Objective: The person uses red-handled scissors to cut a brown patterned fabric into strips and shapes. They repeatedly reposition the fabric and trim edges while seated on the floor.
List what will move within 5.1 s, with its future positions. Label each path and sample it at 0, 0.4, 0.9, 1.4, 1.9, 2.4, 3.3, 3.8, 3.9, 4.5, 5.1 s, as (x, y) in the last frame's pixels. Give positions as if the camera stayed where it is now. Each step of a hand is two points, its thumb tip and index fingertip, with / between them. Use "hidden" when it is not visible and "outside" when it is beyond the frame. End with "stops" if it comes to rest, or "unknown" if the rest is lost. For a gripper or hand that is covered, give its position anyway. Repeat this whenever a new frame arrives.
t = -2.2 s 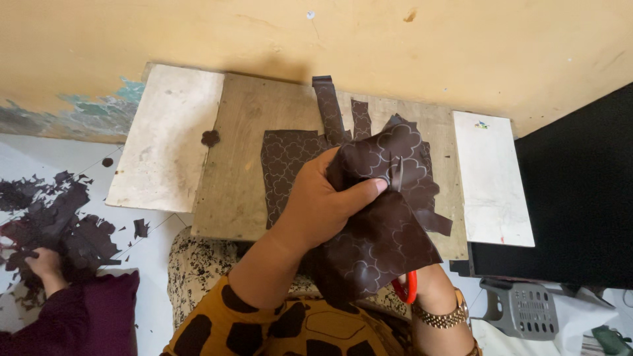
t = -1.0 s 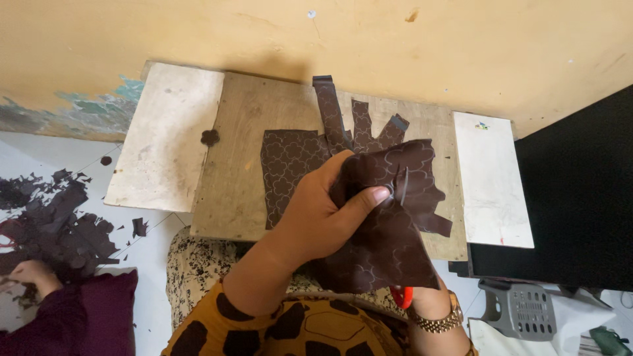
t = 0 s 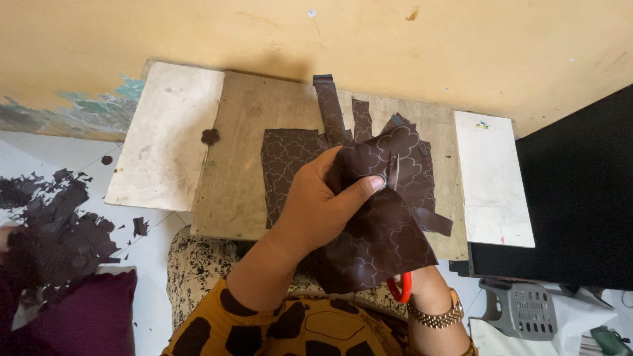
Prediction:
red-handled scissors: (397, 225) (395, 221) (395, 222) (392, 224) (391, 222) (390, 224) (399, 207) (417, 164) (415, 174) (401, 179) (394, 161)
brown flower-patterned fabric sheet: (372, 214) (370, 211) (367, 213) (356, 216) (350, 214) (342, 215) (352, 195) (371, 156) (368, 172) (368, 180) (377, 178)
left hand: (377, 183)/(375, 168) (374, 180)/(371, 165) (373, 181)/(373, 166) (367, 185)/(368, 169) (361, 180)/(365, 168) (358, 183)/(357, 172) (371, 159)/(367, 156) (389, 118)/(379, 116) (386, 130)/(378, 130) (379, 137)/(380, 135) (382, 126)/(385, 123)
right hand: (372, 239)/(366, 206) (378, 233)/(371, 201) (370, 234)/(361, 204) (371, 249)/(359, 218) (368, 240)/(357, 224) (367, 240)/(355, 229) (392, 237)/(364, 203) (407, 180)/(385, 159) (397, 187)/(377, 173) (384, 219)/(376, 176) (359, 165)/(358, 140)

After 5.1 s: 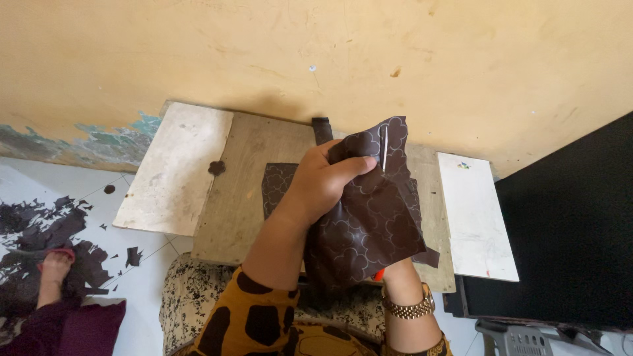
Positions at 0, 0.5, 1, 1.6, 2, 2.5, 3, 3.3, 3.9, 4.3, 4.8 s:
red-handled scissors: (383, 193) (382, 194) (389, 197) (386, 202) (383, 207) (383, 211) (380, 213) (378, 216) (376, 217) (404, 207) (455, 160)
brown flower-patterned fabric sheet: (366, 206) (365, 205) (366, 217) (363, 219) (353, 221) (349, 222) (345, 224) (342, 224) (337, 222) (343, 221) (389, 149)
left hand: (369, 161)/(373, 158) (368, 155)/(369, 162) (377, 163)/(371, 174) (374, 166)/(369, 172) (366, 167)/(361, 172) (365, 176)/(360, 179) (359, 175)/(354, 179) (357, 182)/(351, 186) (352, 184)/(348, 188) (359, 177)/(351, 181) (353, 170)/(350, 200)
right hand: (351, 195)/(351, 174) (352, 196)/(350, 176) (356, 200)/(354, 181) (359, 203)/(354, 185) (361, 217)/(354, 200) (364, 218)/(351, 212) (361, 227)/(349, 214) (361, 222)/(349, 216) (360, 223)/(352, 231) (383, 211)/(366, 207) (410, 160)/(409, 139)

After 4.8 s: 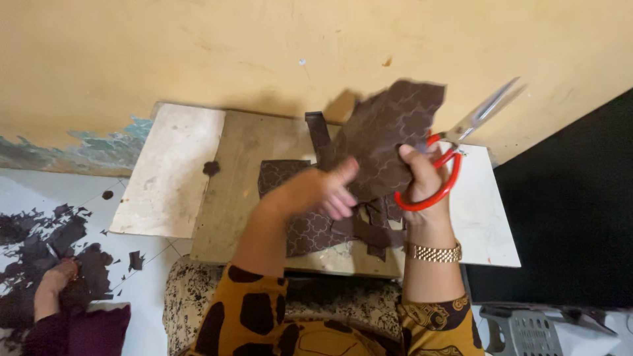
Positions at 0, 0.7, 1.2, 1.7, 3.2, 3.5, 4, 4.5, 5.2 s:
red-handled scissors: (451, 148) (441, 160) (357, 210) (378, 203) (382, 207) (383, 207) (382, 205) (380, 204) (377, 207)
brown flower-patterned fabric sheet: (384, 140) (338, 110) (308, 108) (326, 107) (334, 139) (334, 136) (331, 134) (331, 135) (327, 122)
left hand: (349, 164)/(348, 194) (343, 153)/(350, 128) (323, 132)/(339, 122) (342, 139)/(357, 137) (363, 151)/(369, 162) (364, 151)/(374, 157) (362, 151)/(372, 152) (360, 150)/(369, 149) (356, 148)/(356, 139)
right hand: (405, 150)/(403, 129) (399, 160)/(403, 162) (336, 221)/(336, 223) (365, 214)/(355, 210) (373, 222)/(361, 217) (378, 221)/(359, 216) (375, 216)/(363, 223) (373, 212)/(365, 225) (370, 215)/(358, 224)

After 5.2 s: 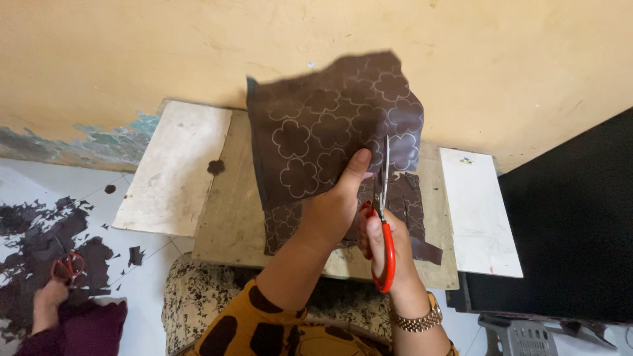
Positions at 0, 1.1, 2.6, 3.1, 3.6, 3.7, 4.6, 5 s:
brown flower-patterned fabric sheet: (334, 127) (338, 128) (350, 135) (355, 139) (354, 139) (353, 138) (348, 138) (351, 143)
left hand: (363, 153)/(363, 144) (361, 162)/(359, 152) (372, 165)/(370, 164) (372, 169)/(372, 184) (369, 169)/(370, 182) (370, 168)/(371, 187) (368, 166)/(367, 157) (372, 173)/(374, 173)
right hand: (374, 220)/(361, 229) (371, 220)/(355, 230) (381, 210)/(363, 227) (383, 216)/(353, 218) (386, 221)/(354, 219) (385, 219)/(355, 222) (375, 206)/(357, 227) (384, 206)/(363, 224)

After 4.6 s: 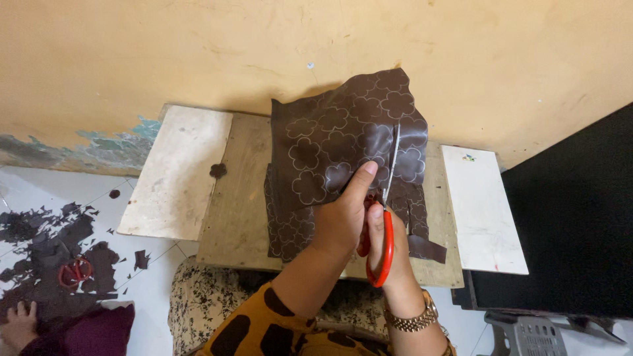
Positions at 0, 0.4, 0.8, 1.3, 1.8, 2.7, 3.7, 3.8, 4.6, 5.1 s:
red-handled scissors: (384, 206) (390, 207) (386, 208) (385, 207) (384, 206) (394, 209) (394, 203) (398, 207) stops
brown flower-patterned fabric sheet: (348, 138) (352, 144) (347, 141) (345, 140) (345, 140) (361, 148) (364, 147) (362, 148) (359, 148) (354, 146)
left hand: (369, 166)/(368, 157) (373, 173)/(375, 173) (366, 172)/(366, 168) (361, 174)/(359, 166) (359, 177)/(359, 175) (372, 187)/(377, 184) (371, 187)/(377, 184) (372, 186)/(377, 184) (373, 187)/(376, 195) (366, 184)/(371, 187)
right hand: (378, 206)/(360, 227) (387, 206)/(366, 224) (383, 209)/(367, 229) (380, 212)/(365, 230) (380, 209)/(361, 220) (392, 217)/(366, 228) (376, 211)/(377, 208) (384, 212)/(374, 214) (396, 210)/(373, 229) (392, 209)/(377, 231)

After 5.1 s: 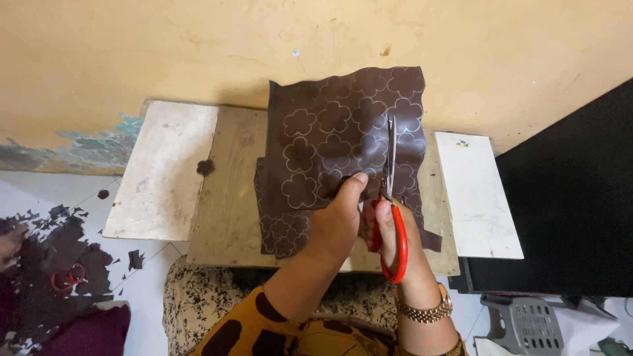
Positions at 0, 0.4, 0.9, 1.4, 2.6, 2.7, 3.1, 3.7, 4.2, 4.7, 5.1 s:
left hand: (358, 176)/(364, 179) (352, 175)/(357, 171) (357, 179)/(361, 173) (360, 181)/(361, 176) (351, 181)/(359, 179) (353, 183)/(359, 187) (361, 186)/(369, 189) (352, 184)/(365, 205) (349, 182)/(360, 210) (351, 183)/(356, 169) (351, 181)/(353, 165)
right hand: (386, 202)/(372, 223) (380, 201)/(371, 228) (389, 196)/(370, 224) (389, 197)/(366, 219) (394, 190)/(353, 216) (390, 194)/(355, 215) (397, 204)/(366, 225) (404, 209)/(360, 221) (400, 209)/(357, 219) (391, 201)/(365, 219) (387, 198)/(364, 220)

